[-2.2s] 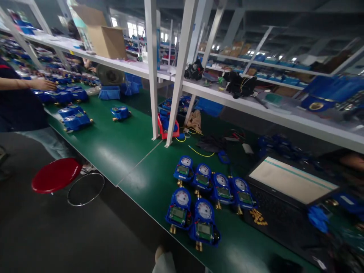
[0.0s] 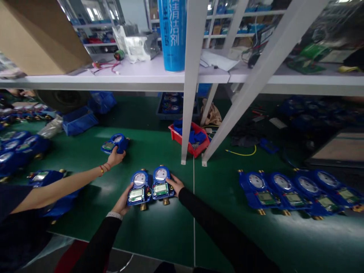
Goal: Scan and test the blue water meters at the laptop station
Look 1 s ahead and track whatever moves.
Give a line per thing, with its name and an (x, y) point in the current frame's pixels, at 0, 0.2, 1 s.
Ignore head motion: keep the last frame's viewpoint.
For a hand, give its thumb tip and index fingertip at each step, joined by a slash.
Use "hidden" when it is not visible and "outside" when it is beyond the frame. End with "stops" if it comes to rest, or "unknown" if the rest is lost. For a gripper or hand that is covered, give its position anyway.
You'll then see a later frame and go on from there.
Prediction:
blue water meter: (139, 189) (129, 174) hidden
blue water meter: (162, 184) (151, 171) (156, 165)
left hand: (137, 184)/(142, 185) (127, 172)/(130, 171) (211, 199)/(209, 192)
right hand: (164, 178)/(167, 173) (154, 166)/(157, 163) (304, 220)/(295, 221)

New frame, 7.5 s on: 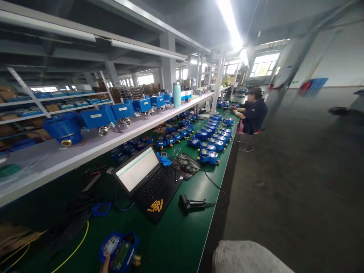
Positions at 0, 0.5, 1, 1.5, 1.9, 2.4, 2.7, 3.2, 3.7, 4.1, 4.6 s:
blue water meter: hidden hidden (159, 237) (161, 233) (162, 234) (164, 232) (164, 231) (165, 231) (164, 231) (164, 227) (165, 228)
black handheld barcode scanner: (192, 204) (192, 204) (192, 204) (192, 204) (192, 204) (192, 204) (192, 204) (192, 204) (192, 204) (192, 205) (202, 226)
black computer mouse: (185, 165) (185, 165) (186, 170) (184, 170) (184, 171) (185, 171) (185, 171) (185, 170) (188, 172) (193, 175) (193, 175)

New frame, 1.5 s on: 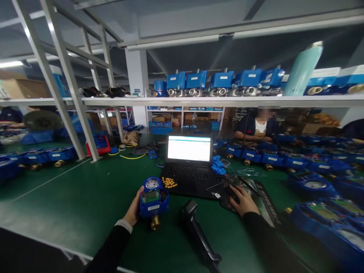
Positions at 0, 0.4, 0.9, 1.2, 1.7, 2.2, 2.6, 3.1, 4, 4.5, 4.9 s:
black handheld barcode scanner: (197, 230) (197, 230) (197, 230) (197, 230) (197, 230) (197, 230) (199, 229) (178, 253) (199, 233) stops
right hand: (231, 197)/(230, 188) (231, 197)/(230, 189) (233, 197)/(231, 189) (234, 198)/(232, 189) (234, 198)/(233, 190) (229, 197)/(231, 189) (195, 249)/(195, 225) (161, 271)/(166, 263) (232, 197)/(237, 188) (233, 197)/(233, 189) (234, 197)/(234, 189)

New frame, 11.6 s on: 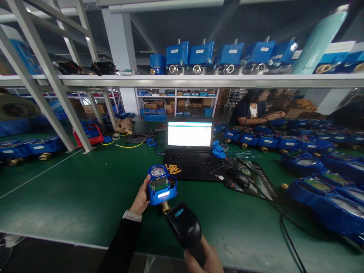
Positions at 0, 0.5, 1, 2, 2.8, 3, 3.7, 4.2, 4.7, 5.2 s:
black handheld barcode scanner: (188, 232) (203, 209) (209, 211) stops
left hand: (151, 175)/(159, 175) (151, 175)/(156, 176) (151, 175)/(155, 177) (151, 177)/(153, 179) stops
right hand: (182, 253)/(180, 242) (208, 229)/(204, 206) (231, 176)/(232, 167) (235, 175)/(235, 168) (233, 176)/(232, 169) (233, 176)/(232, 169) (234, 176)/(233, 169) (233, 177)/(232, 170) stops

